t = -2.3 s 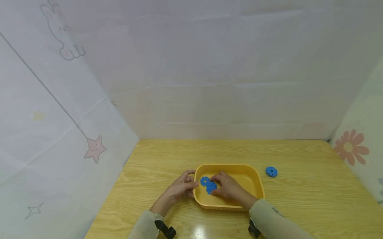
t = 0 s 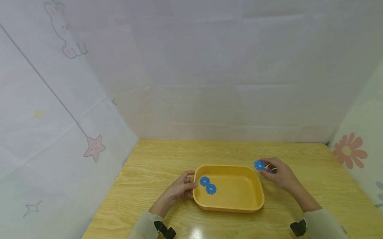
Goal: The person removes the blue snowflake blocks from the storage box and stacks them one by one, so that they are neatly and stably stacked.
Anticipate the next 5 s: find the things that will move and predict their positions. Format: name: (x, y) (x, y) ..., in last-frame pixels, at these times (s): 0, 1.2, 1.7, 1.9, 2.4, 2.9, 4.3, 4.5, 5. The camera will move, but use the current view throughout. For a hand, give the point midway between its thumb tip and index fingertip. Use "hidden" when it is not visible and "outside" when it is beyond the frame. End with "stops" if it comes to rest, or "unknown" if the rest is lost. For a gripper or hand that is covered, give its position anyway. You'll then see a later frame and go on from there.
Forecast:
blue snowflake block: (260, 165) (274, 170) (273, 171) stops
right hand: (254, 166) (268, 171) (268, 173) (267, 173) (266, 174) (267, 174) (222, 170) (217, 173) (210, 178)

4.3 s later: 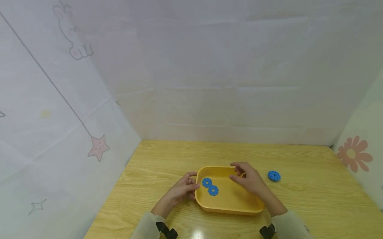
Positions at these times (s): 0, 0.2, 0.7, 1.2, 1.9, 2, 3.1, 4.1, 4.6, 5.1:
blue snowflake block: (213, 191) (213, 191) (213, 191) (213, 191) (213, 190) (213, 190) (220, 182) (254, 173) (271, 172) (279, 171)
right hand: (225, 171) (220, 174) (212, 179) (209, 187) (207, 190) (207, 191) (215, 183) (248, 174) (265, 173) (273, 171)

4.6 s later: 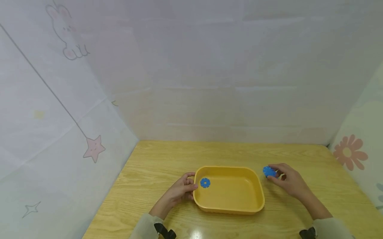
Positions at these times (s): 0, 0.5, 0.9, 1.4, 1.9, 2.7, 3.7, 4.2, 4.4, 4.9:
blue snowflake block: (269, 171) (276, 170) (276, 171) (274, 171) (272, 173) stops
right hand: (263, 172) (271, 171) (271, 172) (268, 173) (267, 174) (267, 170) (220, 169) (205, 175) (203, 178) (200, 183)

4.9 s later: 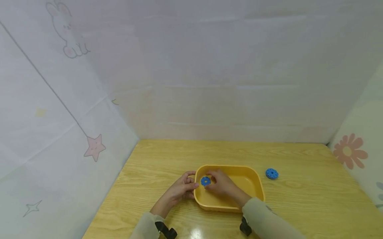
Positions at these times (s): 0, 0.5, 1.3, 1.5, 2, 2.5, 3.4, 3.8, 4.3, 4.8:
blue snowflake block: (206, 181) (206, 182) (207, 182) (208, 181) (210, 178) (221, 174) (243, 166) (256, 163) (266, 163) (271, 165)
right hand: (200, 182) (200, 184) (201, 183) (202, 182) (203, 179) (214, 175) (237, 166) (249, 163) (260, 162) (265, 165)

